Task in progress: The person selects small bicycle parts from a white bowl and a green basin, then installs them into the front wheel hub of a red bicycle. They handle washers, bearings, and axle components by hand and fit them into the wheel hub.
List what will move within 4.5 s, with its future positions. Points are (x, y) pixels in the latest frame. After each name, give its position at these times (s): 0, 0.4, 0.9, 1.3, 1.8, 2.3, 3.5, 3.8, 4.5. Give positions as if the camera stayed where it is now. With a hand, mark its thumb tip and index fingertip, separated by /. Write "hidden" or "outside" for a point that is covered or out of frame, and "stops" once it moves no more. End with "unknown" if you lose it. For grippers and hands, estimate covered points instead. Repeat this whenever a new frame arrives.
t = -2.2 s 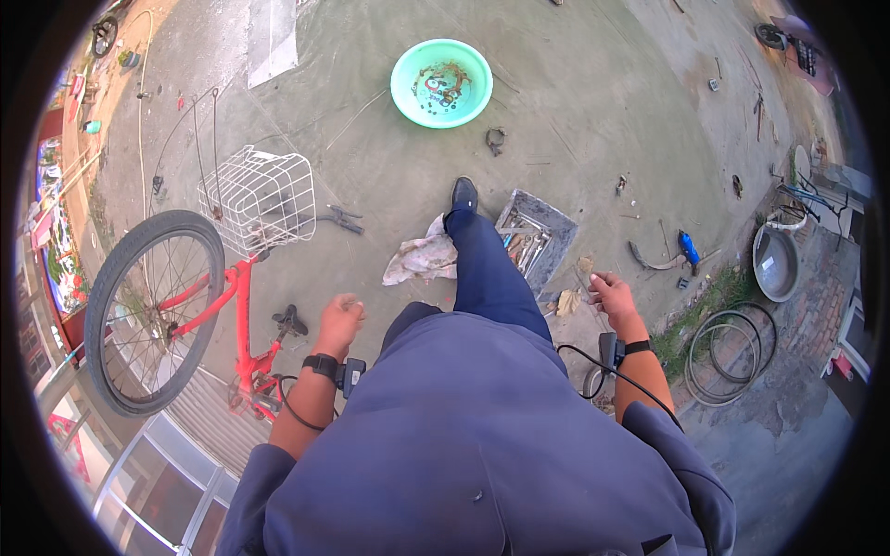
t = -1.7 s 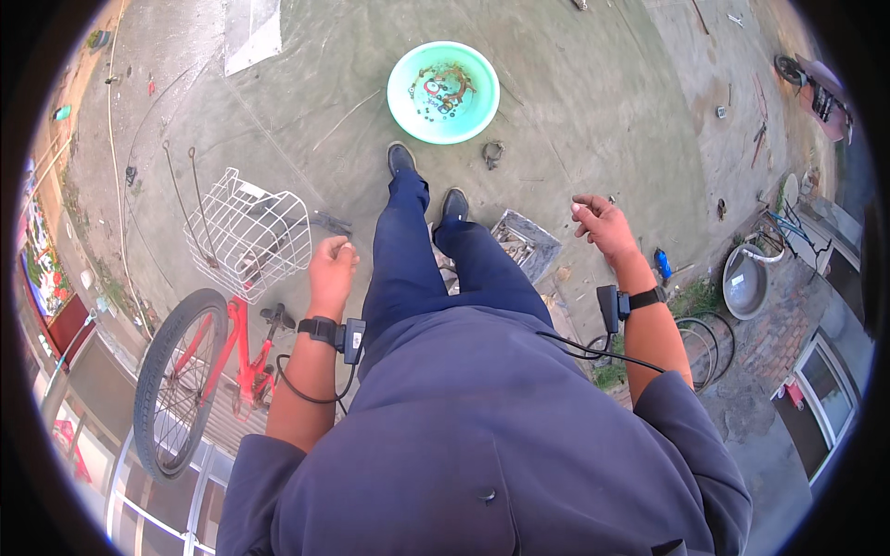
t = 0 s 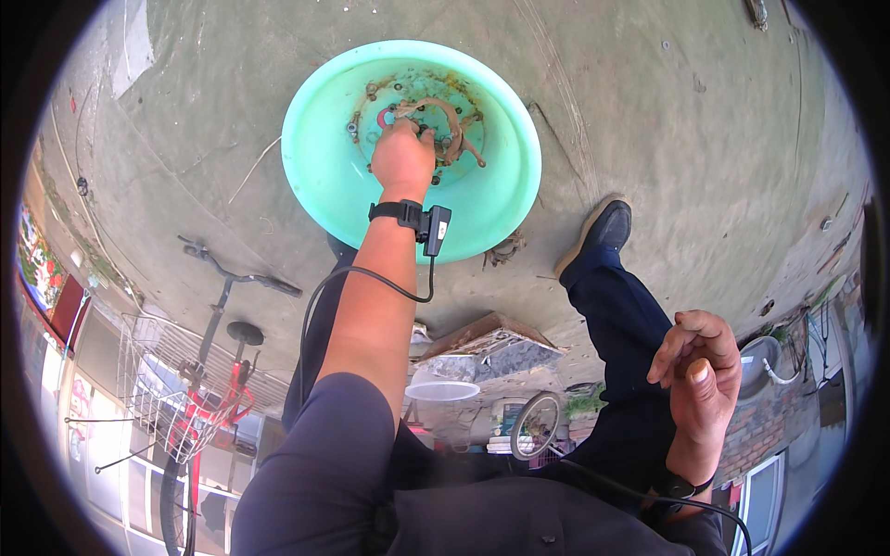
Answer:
rusty curved brake caliper: (449, 115) (449, 115) (449, 115) (449, 115) (449, 115) (463, 129) (462, 143) stops
left hand: (428, 135)/(412, 132) (402, 129)/(386, 116) (390, 124)/(383, 116) (378, 140)/(381, 133) (385, 156)/(386, 150) (449, 182)/(448, 171) (422, 179)/(413, 165) (425, 179)/(416, 151) (417, 157)/(423, 146)
right hand: (700, 369)/(678, 312) (694, 368)/(674, 312) (687, 363)/(668, 309) (670, 358)/(650, 309) (657, 362)/(639, 313) stops

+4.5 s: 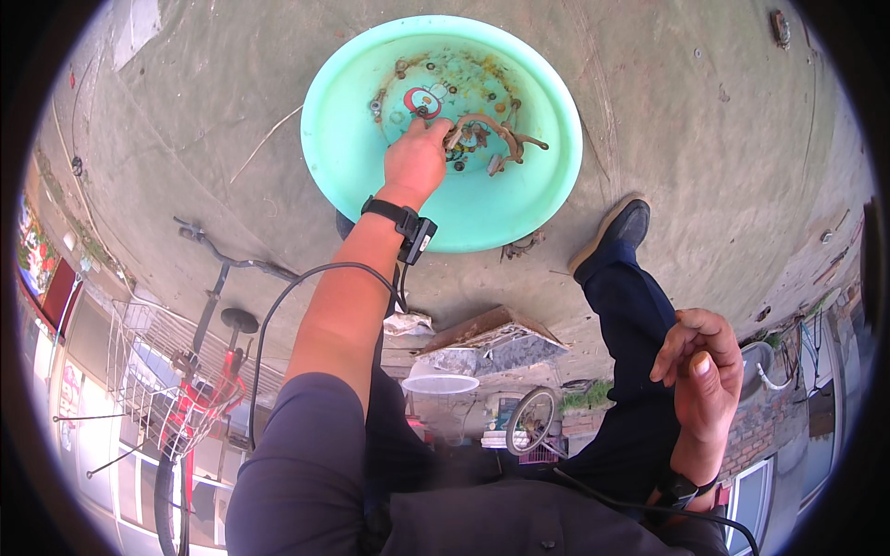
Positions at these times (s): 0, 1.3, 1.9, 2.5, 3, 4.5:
left hand: (440, 142)/(447, 130) outside/(506, 552) unknown
right hand: (704, 360)/(680, 312) outside unknown

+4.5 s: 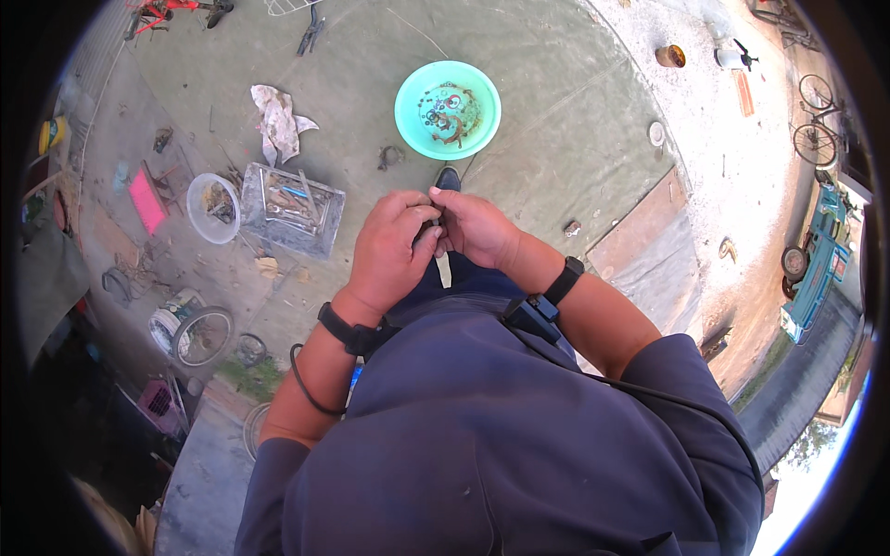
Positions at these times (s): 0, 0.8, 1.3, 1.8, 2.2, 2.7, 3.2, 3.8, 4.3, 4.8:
rusty curved brake caliper: (455, 135) (455, 135) (455, 131) (456, 128) (456, 126) (466, 119) (471, 102) stops
small metal washer: (437, 220) (530, 152) hidden hidden hidden hidden hidden hidden hidden hidden
left hand: (435, 231)/(435, 215) (448, 129)/(442, 129) (465, 103)/(457, 101) (471, 107)/(464, 107) (443, 139)/(442, 139) (467, 131)/(470, 127) (453, 140)/(455, 139) (434, 138)/(433, 140) (431, 138)/(428, 137) (432, 134)/(429, 133)
right hand: (436, 186)/(418, 212) (537, 149)/(529, 152) (575, 104)/(569, 103) (577, 92)/(573, 92) (555, 105)/(548, 107) (547, 116)/(539, 117) stops

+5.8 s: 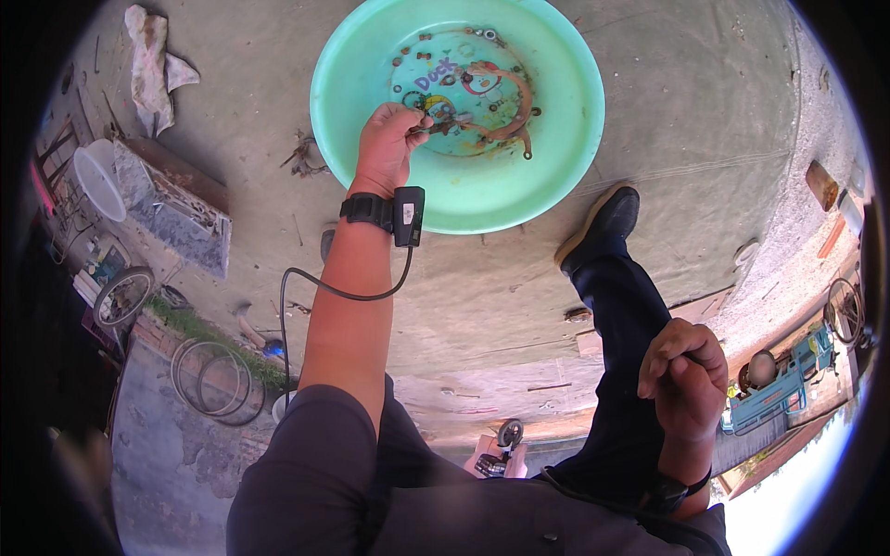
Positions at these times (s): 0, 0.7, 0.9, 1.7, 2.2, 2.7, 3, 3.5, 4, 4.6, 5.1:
small metal washer: hidden hidden hidden hidden hidden hidden hidden (513, 369) (384, 553) outside hidden
small metal axle washer: hidden hidden hidden hidden hidden hidden (443, 88) (451, 308) outside outside hidden
left hand: (415, 115)/(412, 113) (420, 117)/(427, 83) (420, 113)/(427, 86) (425, 123)/(431, 108) (440, 87)/(434, 82) (441, 89)/(437, 86) (438, 96)/(436, 88) (443, 317)/(448, 298) outside/(360, 550) outside unknown
right hand: (679, 358)/(666, 354) (674, 358)/(660, 353) (676, 357)/(661, 354) (675, 359)/(664, 351) (692, 362)/(680, 357) (688, 364)/(676, 359) (677, 365)/(664, 360) (523, 377)/(514, 371) outside/(403, 548) outside unknown

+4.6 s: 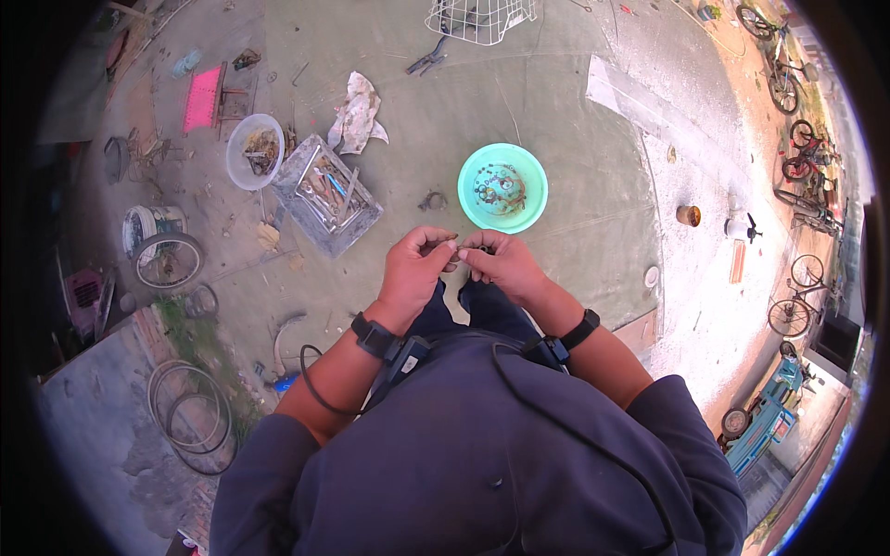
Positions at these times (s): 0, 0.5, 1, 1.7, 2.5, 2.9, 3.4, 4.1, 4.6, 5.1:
small metal washer: (462, 250) (580, 235) (560, 145) (534, 18) outside outside outside outside outside outside
small metal axle washer: (455, 240) (419, 212) (388, 45) outside outside outside outside hidden hidden hidden
left hand: (448, 242)/(449, 236) (414, 216)/(415, 214) (384, 51)/(383, 51) outside outside outside outside outside outside outside
right hand: (461, 253)/(462, 254) (586, 233)/(585, 232) (570, 142)/(568, 142) (543, 14)/(541, 14) outside outside outside outside outside outside

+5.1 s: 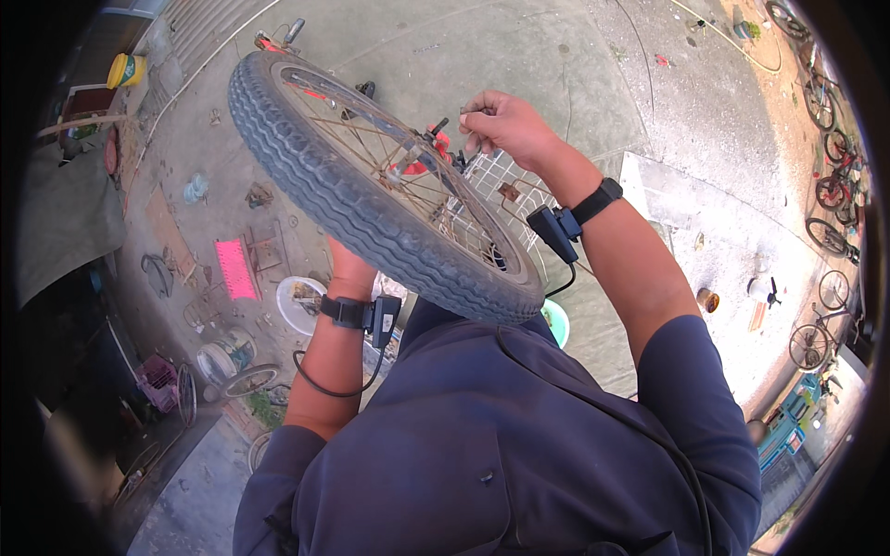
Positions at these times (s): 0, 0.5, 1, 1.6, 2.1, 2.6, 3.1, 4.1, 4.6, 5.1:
small metal washer: (463, 115) (450, 119) (447, 118) (442, 124) (435, 131) (438, 129) (441, 130) (524, 120) (605, 209) (594, 335)
left hand: (376, 197)/(367, 190) (377, 202)/(368, 192) (381, 202)/(371, 191) (380, 202)/(370, 191) (374, 202)/(368, 193) (379, 201)/(373, 192) (384, 202)/(382, 185) (369, 217)/(368, 201) (376, 272)/(378, 252) (531, 375)/(545, 391)
right hand: (464, 119)/(462, 119) (457, 126)/(450, 122) (458, 120)/(445, 120) (445, 125)/(441, 131) (441, 132)/(435, 132) (444, 130)/(438, 130) (446, 131)/(445, 131) (531, 119)/(509, 114) (620, 209)/(598, 200) (615, 343)/(584, 313)

